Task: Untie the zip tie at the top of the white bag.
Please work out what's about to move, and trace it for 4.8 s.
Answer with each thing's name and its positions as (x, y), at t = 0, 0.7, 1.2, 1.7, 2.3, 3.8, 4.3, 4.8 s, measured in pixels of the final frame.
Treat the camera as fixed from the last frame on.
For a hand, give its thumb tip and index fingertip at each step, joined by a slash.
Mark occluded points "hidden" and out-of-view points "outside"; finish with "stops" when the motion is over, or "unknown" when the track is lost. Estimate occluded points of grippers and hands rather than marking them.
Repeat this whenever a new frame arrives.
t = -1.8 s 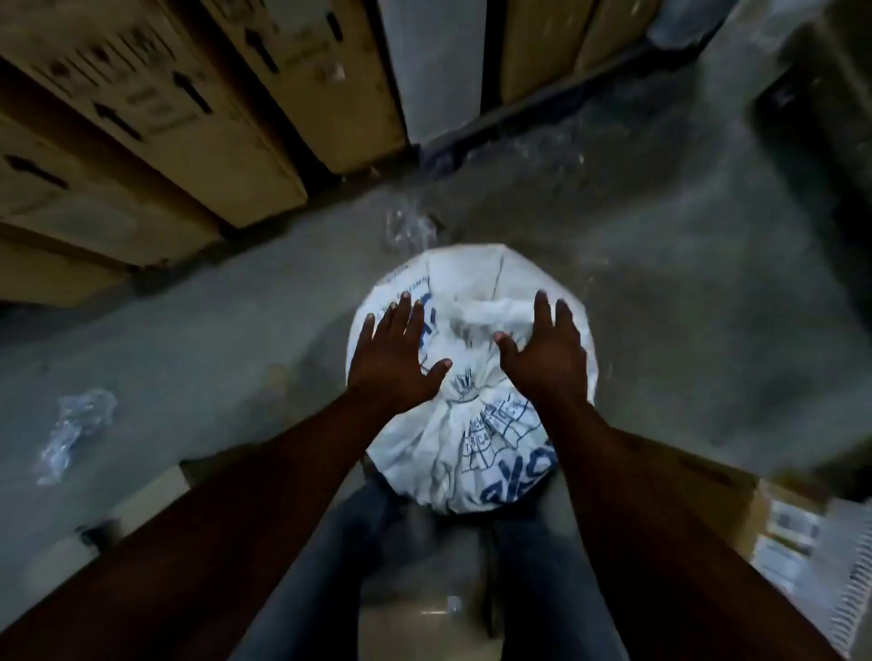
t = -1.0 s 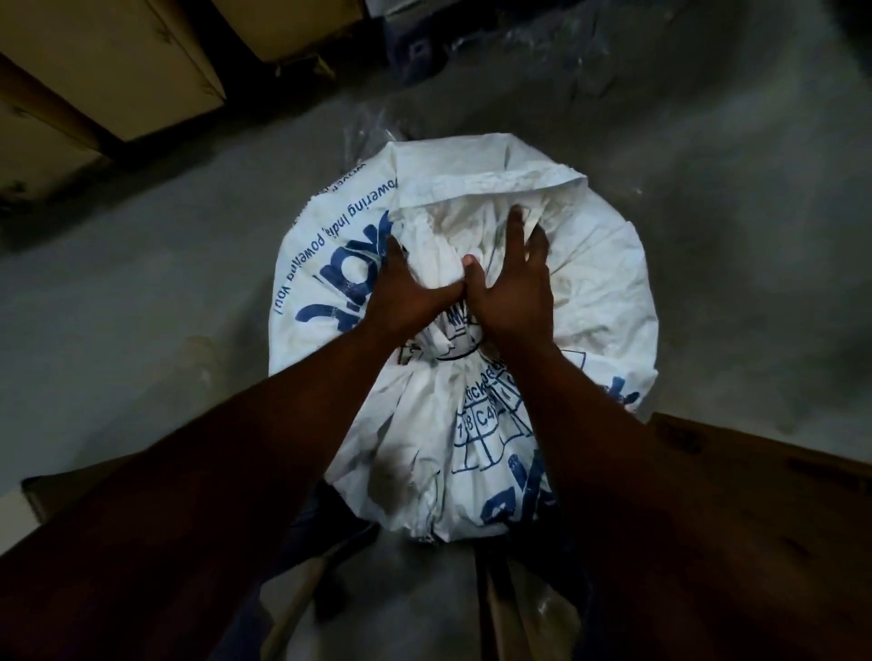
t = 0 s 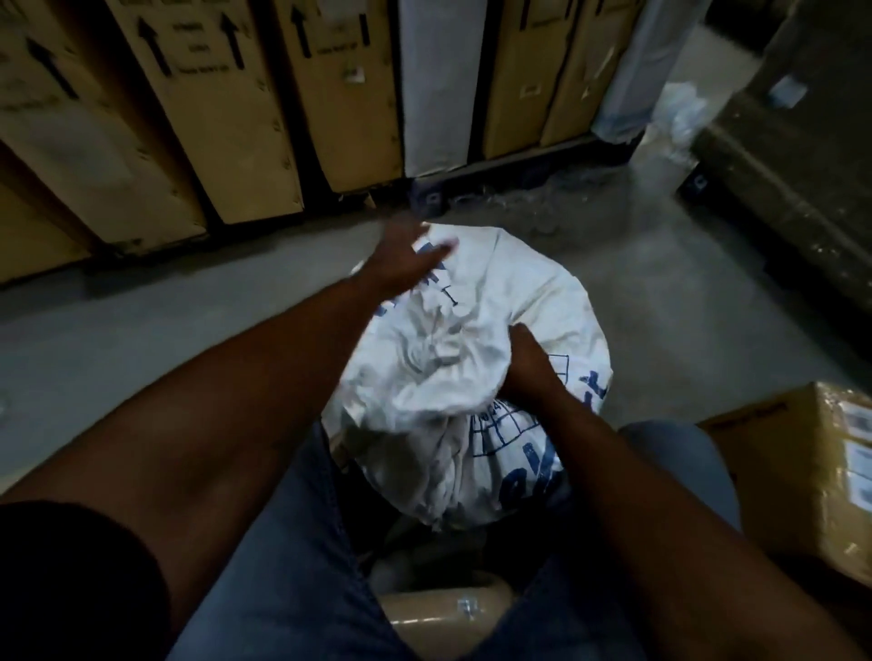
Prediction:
white sack with blue print: (470, 368) (468, 368) (466, 353) (470, 352) (471, 354) (478, 369) (484, 371) (490, 383)
black zip tie: (471, 356) (470, 372) (459, 370) (468, 364) (491, 342) (504, 358) (520, 336) (620, 289)
left hand: (452, 243)/(433, 241) (466, 448)/(469, 410) (444, 368)/(445, 370) (458, 364)/(460, 368) (434, 360)/(440, 361) (523, 363)/(505, 341) (475, 334)/(476, 321) (586, 340)/(564, 317)
right hand: (483, 349)/(483, 343) (510, 390)/(509, 393) (473, 373)/(472, 371) (481, 363)/(480, 361) (497, 345)/(496, 352) (513, 368)/(501, 366) (529, 371)/(531, 378) (599, 311)/(603, 316)

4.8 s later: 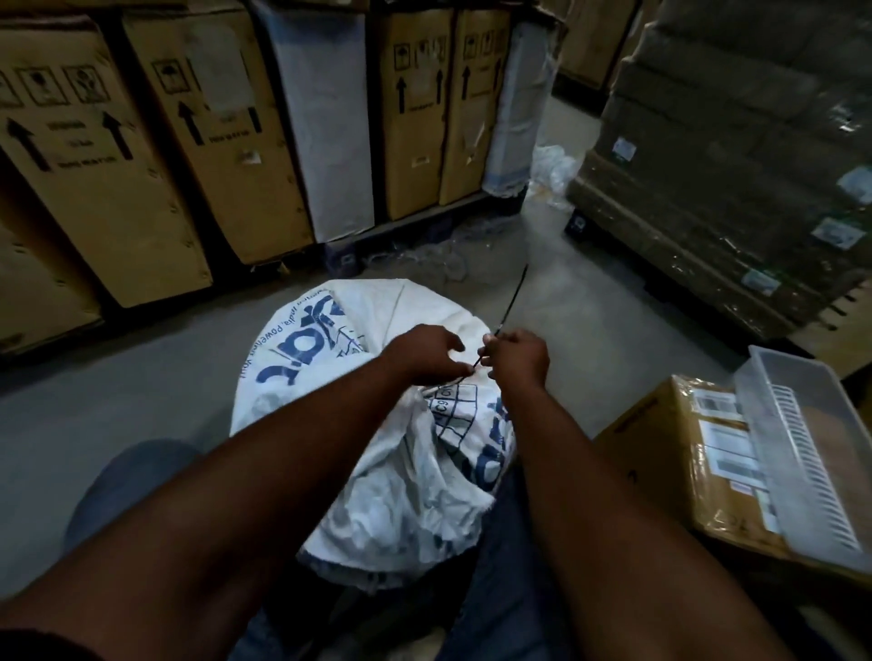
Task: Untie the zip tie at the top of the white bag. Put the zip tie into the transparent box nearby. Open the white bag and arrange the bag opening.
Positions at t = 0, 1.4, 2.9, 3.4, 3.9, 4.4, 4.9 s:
white sack with blue print: (379, 423) (417, 382) (366, 420) (369, 415) (379, 401) (388, 414) (391, 406)
black zip tie: (504, 320) (825, 412) hidden hidden hidden hidden hidden
left hand: (475, 369)/(458, 352) (797, 413)/(753, 328) (390, 450)/(352, 375) (352, 404)/(341, 359) (273, 246)/(266, 264) (344, 387)/(355, 338) (324, 263)/(325, 286)
right hand: (485, 342)/(488, 346) (871, 455)/(867, 452) (388, 403)/(424, 374) (388, 429)/(391, 401) (507, 308)/(501, 324) (498, 323)/(509, 328) (489, 348)/(516, 317)

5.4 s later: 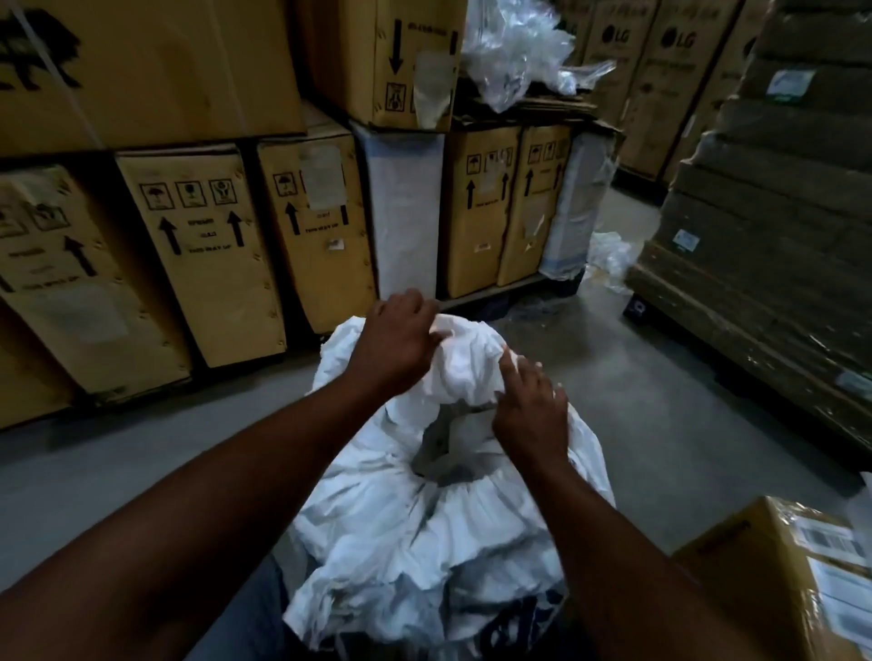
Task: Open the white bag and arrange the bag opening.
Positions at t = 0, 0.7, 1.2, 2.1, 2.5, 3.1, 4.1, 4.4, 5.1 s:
white sack with blue print: (443, 484) (460, 467) (446, 477) (478, 475) (468, 474) (458, 482) (448, 478) (448, 483) (454, 473)
left hand: (441, 331)/(432, 314) (431, 423)/(407, 349) (402, 414)/(405, 407) (327, 509)/(368, 413) (425, 498)/(449, 445) (439, 511)/(447, 475) (367, 553)/(419, 473) (418, 493)/(442, 456) (390, 460)/(410, 442)
right hand: (506, 405)/(509, 356) (567, 366)/(541, 309) (501, 501)/(483, 456) (567, 462)/(555, 378) (536, 484)/(496, 418) (516, 465)/(504, 398) (491, 383)/(515, 349) (476, 469)/(465, 407) (523, 442)/(521, 391)

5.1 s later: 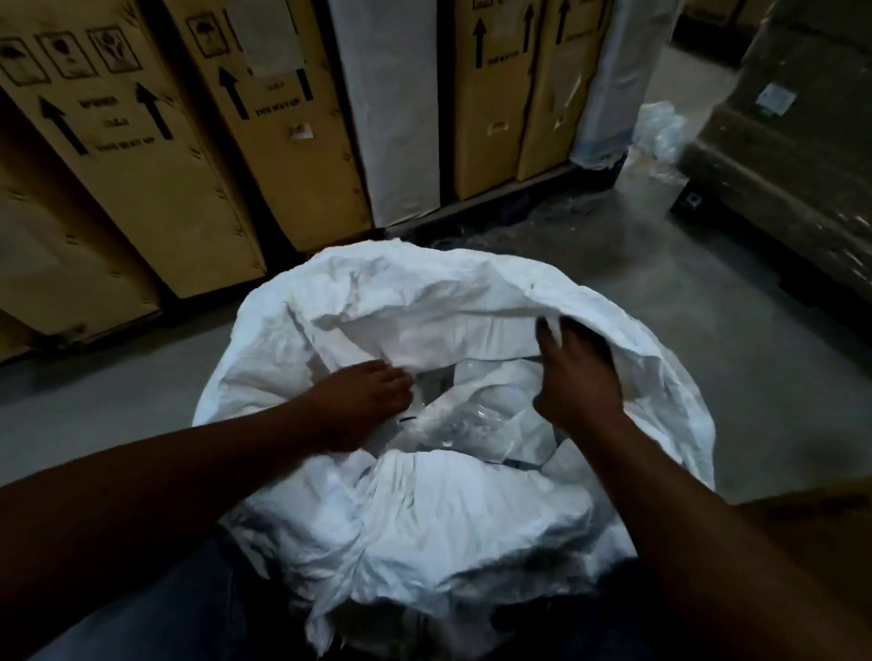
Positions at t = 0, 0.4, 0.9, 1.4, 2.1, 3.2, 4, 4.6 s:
white sack with blue print: (456, 436) (443, 415) (451, 430) (452, 442) (444, 452) (426, 422) (424, 462) (423, 433)
crumpled clear plastic wrap: (470, 420) (470, 420) (470, 420) (470, 420) (425, 435) (431, 395) (430, 436) (443, 418)
left hand: (375, 418)/(401, 392) (340, 396)/(364, 304) (429, 465)/(430, 441) (429, 440)/(427, 424) (371, 419)/(379, 397) (410, 410)/(403, 377) (407, 428)/(376, 354) (405, 447)/(377, 375)
right hand: (548, 391)/(547, 322) (522, 379)/(538, 300) (483, 377)/(482, 317) (468, 403)/(477, 317) (518, 425)/(504, 390) (479, 448)/(496, 381) (494, 384)/(521, 321) (522, 452)/(522, 387)

